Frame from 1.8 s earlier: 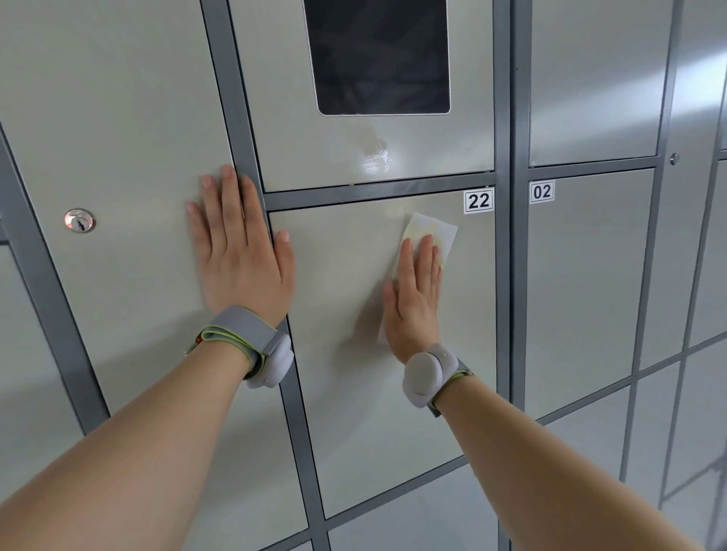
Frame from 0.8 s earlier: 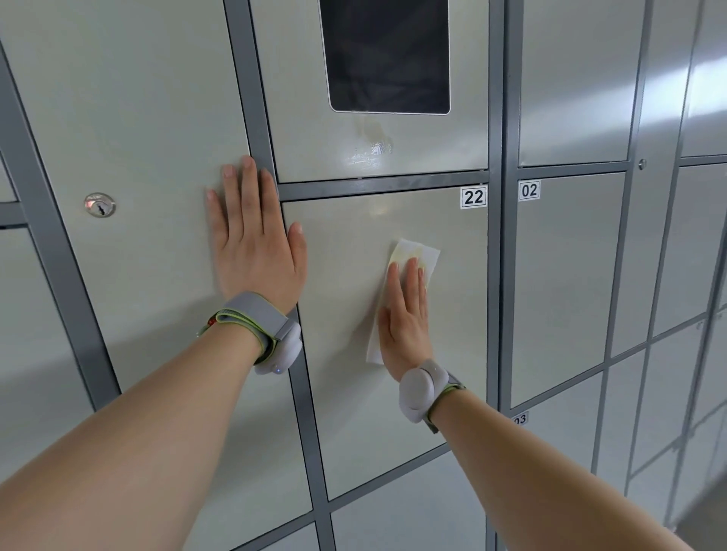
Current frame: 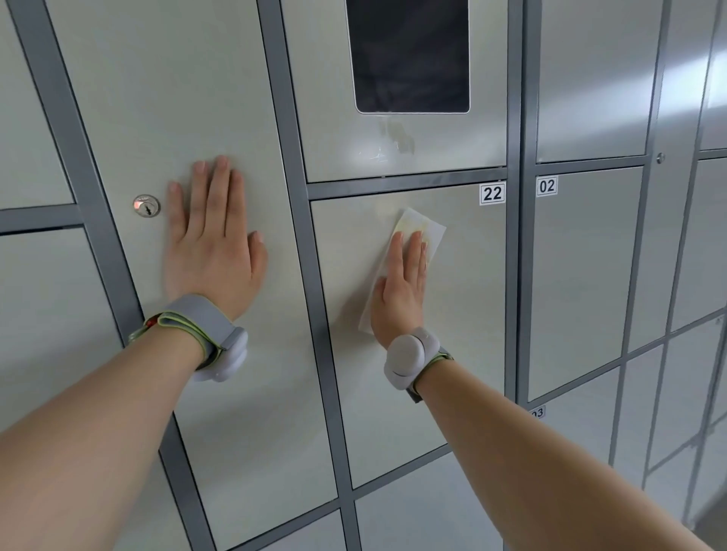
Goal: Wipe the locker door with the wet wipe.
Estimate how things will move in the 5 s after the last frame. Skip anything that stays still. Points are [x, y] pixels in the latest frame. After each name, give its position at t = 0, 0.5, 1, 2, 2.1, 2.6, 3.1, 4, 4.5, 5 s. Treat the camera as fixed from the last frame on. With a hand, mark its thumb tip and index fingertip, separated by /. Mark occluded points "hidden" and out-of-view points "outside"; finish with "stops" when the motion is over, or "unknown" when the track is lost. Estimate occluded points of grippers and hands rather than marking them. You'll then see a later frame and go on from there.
white wet wipe: [402, 270] [391, 294] [378, 313] [348, 309] [349, 329] [341, 318] [335, 326] [370, 344] [383, 350] [395, 334]
right hand: [393, 279]/[403, 231] [382, 297]/[390, 253] [367, 316]/[373, 273] [334, 311]/[334, 270] [334, 329]/[336, 289] [330, 322]/[328, 279] [323, 328]/[322, 287] [359, 347]/[367, 302] [375, 351]/[388, 306] [387, 340]/[402, 296]

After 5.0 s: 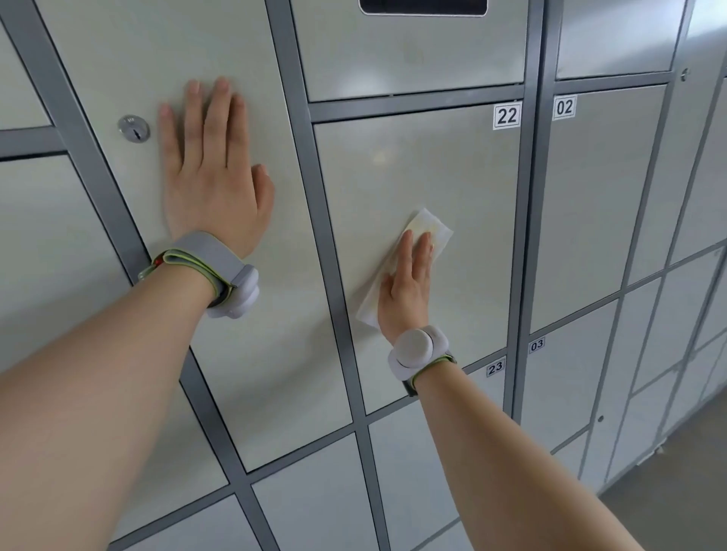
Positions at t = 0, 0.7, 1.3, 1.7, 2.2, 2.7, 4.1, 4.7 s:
white wet wipe: [404, 269] [434, 249] [452, 238] [466, 239] [473, 231] [480, 222] [505, 246] [505, 256]
left hand: [251, 162]/[226, 93] [311, 171]/[277, 114] [304, 172]/[273, 116] [299, 171]/[273, 116] [303, 174]/[273, 123] [314, 201]/[280, 154] stops
right hand: [397, 276]/[411, 231] [422, 254]/[435, 210] [435, 240]/[453, 197] [451, 243]/[469, 202] [458, 238]/[472, 194] [465, 228]/[479, 184] [491, 245]/[510, 210] [492, 252]/[510, 219]

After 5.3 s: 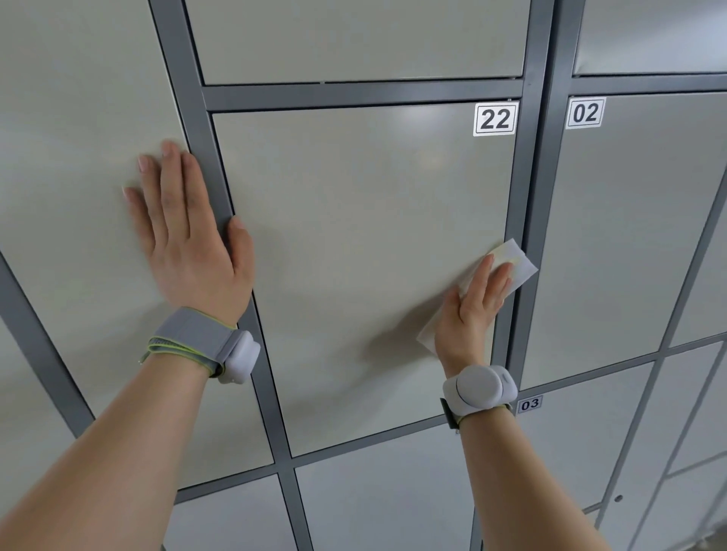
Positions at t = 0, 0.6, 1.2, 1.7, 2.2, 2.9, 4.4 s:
white wet wipe: [477, 299] [460, 322] [424, 343] [401, 349] [385, 339] [364, 370] [305, 357]
left hand: [222, 211]/[174, 152] [228, 222]/[185, 163] [233, 227]/[199, 167] [239, 233]/[207, 172] [241, 236]/[213, 175] [201, 241]/[167, 169] [171, 246]/[142, 175]
right hand: [457, 291]/[486, 253] [443, 318]/[472, 279] [398, 325]/[443, 301] [374, 335]/[418, 306] [363, 325]/[401, 292] [338, 346]/[387, 320] [269, 343]/[317, 301]

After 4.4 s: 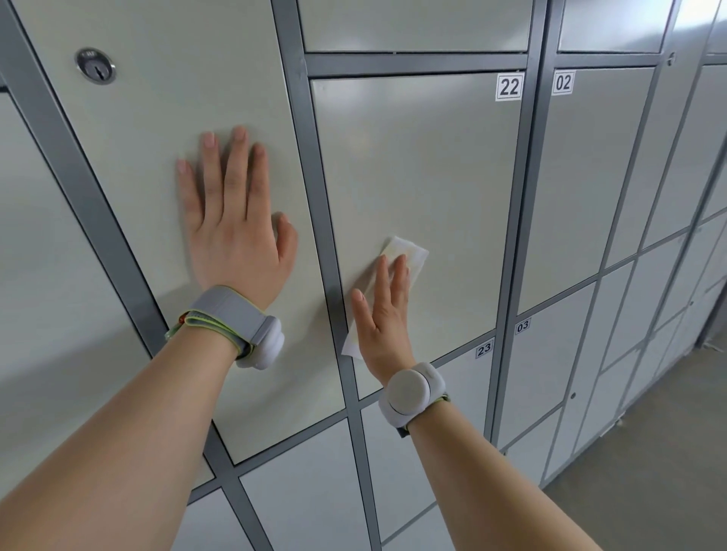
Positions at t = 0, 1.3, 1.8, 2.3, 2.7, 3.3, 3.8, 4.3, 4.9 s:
white wet wipe: [385, 299] [385, 322] [363, 333] [353, 334] [361, 359] [364, 366] [367, 366] [369, 357] [389, 341]
left hand: [268, 209]/[245, 140] [228, 241]/[204, 171] [230, 242]/[205, 171] [228, 244]/[207, 175] [228, 243]/[206, 174] [230, 241]/[208, 173] [291, 290]/[280, 231] stops
right hand: [355, 290]/[383, 251] [361, 309]/[394, 275] [333, 320]/[366, 284] [322, 328]/[348, 286] [335, 359]/[363, 316] [336, 364]/[366, 323] [341, 373]/[358, 326] [344, 360]/[362, 316] [366, 337]/[389, 300]

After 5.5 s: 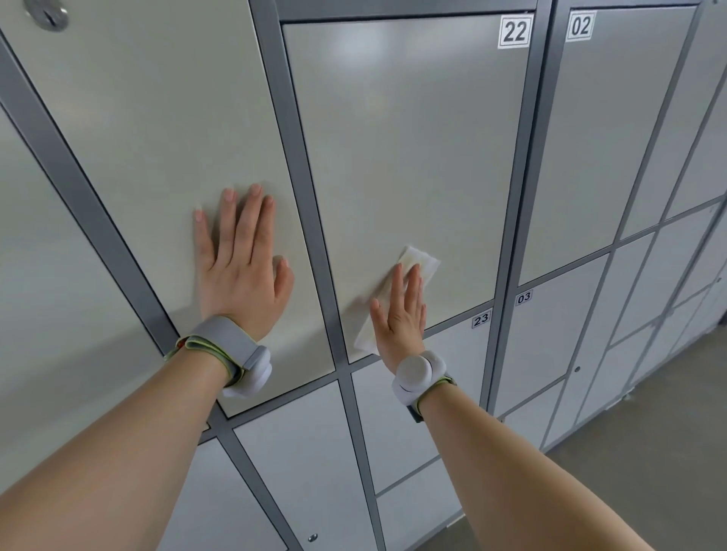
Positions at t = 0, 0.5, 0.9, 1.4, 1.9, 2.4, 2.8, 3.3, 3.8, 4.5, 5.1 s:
white wet wipe: [396, 301] [411, 295] [423, 284] [433, 290] [445, 295] [456, 288] [453, 276] [464, 271] [477, 270] [495, 252] [501, 251]
left hand: [272, 251]/[259, 191] [328, 230]/[307, 168] [325, 227]/[305, 169] [325, 227]/[304, 169] [323, 227]/[304, 170] [325, 226]/[306, 170] [326, 226]/[306, 170] [332, 224]/[307, 171] [348, 219]/[311, 170] [359, 215]/[332, 167] [360, 218]/[333, 171]
right hand: [371, 295]/[398, 262] [391, 294]/[405, 257] [399, 281]/[417, 246] [409, 281]/[430, 251] [428, 284]/[447, 259] [438, 278]/[457, 252] [430, 273]/[449, 241] [439, 265]/[457, 235] [452, 259]/[473, 233] [473, 248]/[488, 218] [481, 244]/[496, 218]

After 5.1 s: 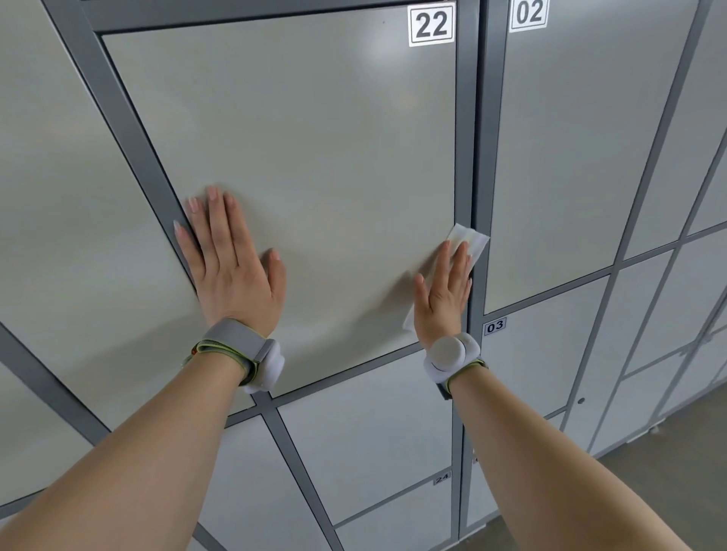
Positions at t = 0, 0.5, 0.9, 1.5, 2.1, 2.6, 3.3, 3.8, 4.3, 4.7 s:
white wet wipe: [446, 279] [443, 300] [428, 338] [420, 340] [423, 335] [418, 336] [391, 348] [387, 345] [377, 349] [335, 371]
left hand: [264, 244]/[218, 194] [264, 243]/[217, 193] [262, 243]/[219, 193] [263, 257]/[221, 205] [222, 278]/[184, 223] [224, 277]/[184, 225] [222, 283]/[186, 228] [202, 298]/[162, 245] stops
right hand: [419, 272]/[446, 240] [414, 286]/[446, 259] [401, 324]/[435, 298] [389, 322]/[427, 298] [397, 318]/[434, 298] [399, 319]/[433, 298] [358, 332]/[402, 308] [358, 329]/[402, 305] [348, 340]/[391, 309] [298, 383]/[344, 336]

